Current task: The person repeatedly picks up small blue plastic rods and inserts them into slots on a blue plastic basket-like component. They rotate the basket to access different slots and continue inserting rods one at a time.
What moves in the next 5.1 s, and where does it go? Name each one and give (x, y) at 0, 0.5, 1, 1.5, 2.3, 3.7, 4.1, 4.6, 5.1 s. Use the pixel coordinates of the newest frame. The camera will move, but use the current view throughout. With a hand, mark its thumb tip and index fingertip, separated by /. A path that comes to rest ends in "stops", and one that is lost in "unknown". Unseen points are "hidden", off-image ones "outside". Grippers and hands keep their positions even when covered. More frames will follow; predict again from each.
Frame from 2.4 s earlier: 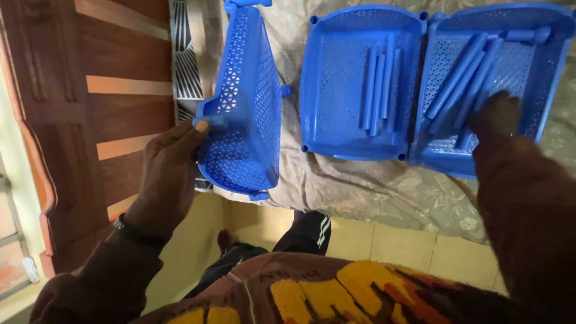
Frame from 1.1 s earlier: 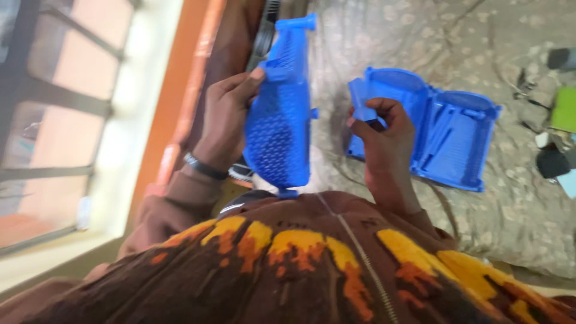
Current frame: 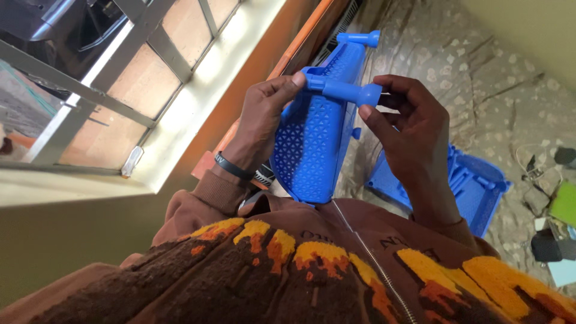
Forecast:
blue perforated plastic basket: (320, 126) (327, 124) (303, 120) (280, 130) (289, 127) stops
short blue plastic leg with flared end: (351, 93) (365, 91) (332, 82) (301, 90) (313, 87) (319, 92) (321, 94) (328, 94) (322, 93)
left hand: (304, 80)/(313, 89) (326, 100)/(329, 91) (297, 88)/(304, 79) (274, 93)/(284, 83) (281, 91)/(289, 80) (287, 93)/(295, 84) stops
right hand: (364, 110)/(376, 81) (383, 113)/(395, 77) (347, 103)/(360, 69) (317, 112)/(321, 79) (322, 106)/(329, 76) (321, 107)/(342, 83) (320, 118)/(342, 86) (333, 107)/(347, 105) (322, 109)/(342, 90)

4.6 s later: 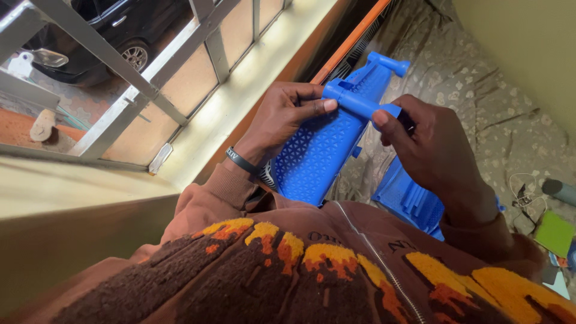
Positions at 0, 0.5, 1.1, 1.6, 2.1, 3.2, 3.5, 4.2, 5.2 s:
short blue plastic leg with flared end: (370, 108) (372, 107) (372, 109) (374, 111) (374, 114) stops
left hand: (332, 104)/(337, 100) (333, 104)/(338, 96) (333, 104)/(337, 97) (335, 107)/(340, 101) (336, 109)/(340, 103) (341, 111)/(343, 104) (340, 113)/(343, 105) (342, 114)/(344, 107) (336, 100)/(341, 103)
right hand: (375, 122)/(386, 120) (371, 123)/(391, 106) (365, 128)/(385, 104) (365, 126)/(385, 105) (371, 136)/(392, 105) (374, 136)/(395, 103) (376, 139)/(395, 107) (377, 136)/(393, 112) (376, 139)/(395, 108)

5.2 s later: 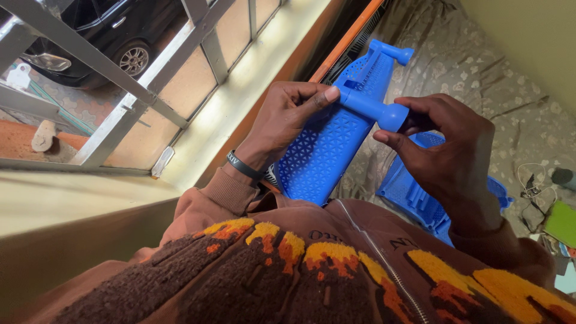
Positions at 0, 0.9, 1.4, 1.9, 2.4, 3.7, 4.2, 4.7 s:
blue perforated plastic basket: (335, 131) (338, 130) (338, 134) (335, 135) (329, 137) (340, 142) (338, 141) (329, 127)
short blue plastic leg with flared end: (375, 110) (381, 112) (383, 117) (377, 108) (378, 117) (376, 120) (375, 118) (363, 104)
left hand: (333, 96)/(339, 98) (340, 97)/(347, 97) (342, 102)/(346, 101) (337, 92)/(343, 100) (345, 101)/(346, 101) (347, 107)/(353, 109) (345, 103)/(352, 104) (330, 90)/(335, 92)
right hand: (376, 135)/(395, 102) (379, 136)/(398, 103) (380, 136)/(394, 112) (377, 136)/(402, 103) (380, 136)/(390, 126) (424, 89)/(427, 34) (469, 60)/(433, 44) (366, 143)/(391, 99)

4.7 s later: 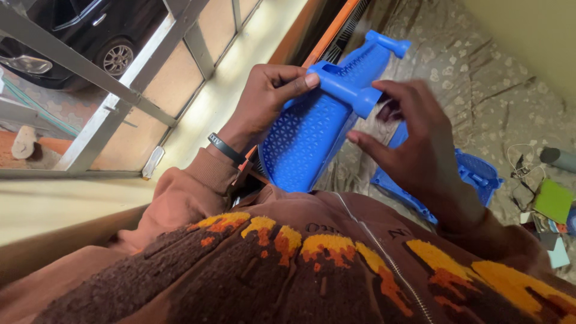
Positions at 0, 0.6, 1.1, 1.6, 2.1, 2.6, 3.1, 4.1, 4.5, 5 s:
blue perforated plastic basket: (317, 119) (317, 122) (318, 123) (336, 84) (370, 82) (345, 111) (348, 87) (380, 126) (436, 136) (521, 130)
short blue plastic leg with flared end: (349, 94) (361, 95) (364, 96) (368, 73) (372, 52) (375, 33) (376, 150) (348, 194) (392, 191) (475, 170)
left hand: (316, 81)/(322, 82) (329, 82)/(333, 92) (331, 81)/(324, 102) (331, 23)/(324, 40) (354, 125)/(351, 63) (342, 75)/(352, 77) (289, 20)/(302, 24) (382, 112)/(386, 113) (445, 156)/(424, 158) (525, 150)/(510, 149)
right hand: (354, 133)/(377, 87) (366, 117)/(379, 100) (371, 112)/(373, 112) (323, 121)/(338, 103) (392, 90)/(390, 116) (371, 106)/(375, 88) (388, 144)/(416, 127) (386, 166)/(393, 153) (446, 189)/(438, 182) (467, 198)/(465, 195)

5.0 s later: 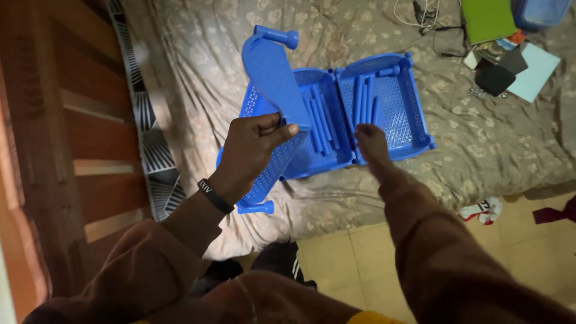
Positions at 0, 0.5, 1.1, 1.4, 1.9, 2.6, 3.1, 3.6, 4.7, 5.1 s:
blue perforated plastic basket: (270, 112) (261, 63) (243, 80) (208, 100) (110, 204) outside outside outside outside outside
short blue plastic leg with flared end: (258, 208) (261, 125) (252, 141) (240, 168) (207, 267) hidden hidden hidden hidden hidden
short blue plastic leg with flared end: (389, 71) (373, 55) (381, 92) (339, 116) (220, 166) (15, 313) outside outside outside outside
left hand: (294, 130)/(280, 142) (282, 85)/(275, 92) (249, 92)/(251, 98) (208, 102)/(221, 105) (62, 215)/(80, 195) outside outside outside outside outside
right hand: (355, 132)/(354, 127) (367, 66)/(368, 52) (377, 95)/(382, 88) (331, 122)/(342, 120) (211, 184)/(218, 175) outside outside outside outside outside

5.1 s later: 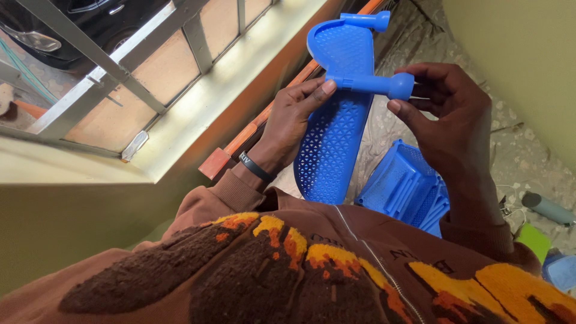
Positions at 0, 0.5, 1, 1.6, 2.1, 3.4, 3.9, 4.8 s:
short blue plastic leg with flared end: (383, 86) (382, 86) (380, 88) (380, 89) (380, 90) (378, 100) (377, 103) (360, 125)
left hand: (331, 86)/(345, 85) (330, 85)/(344, 87) (329, 85)/(344, 88) (329, 85)/(345, 86) (331, 87)/(346, 89) (335, 94)/(350, 97) stops
right hand: (393, 105)/(411, 71) (395, 107)/(410, 70) (394, 106)/(400, 85) (382, 105)/(397, 78) (385, 102)/(400, 82) (381, 117)/(401, 95) (374, 127)/(391, 91) (331, 149)/(355, 75)

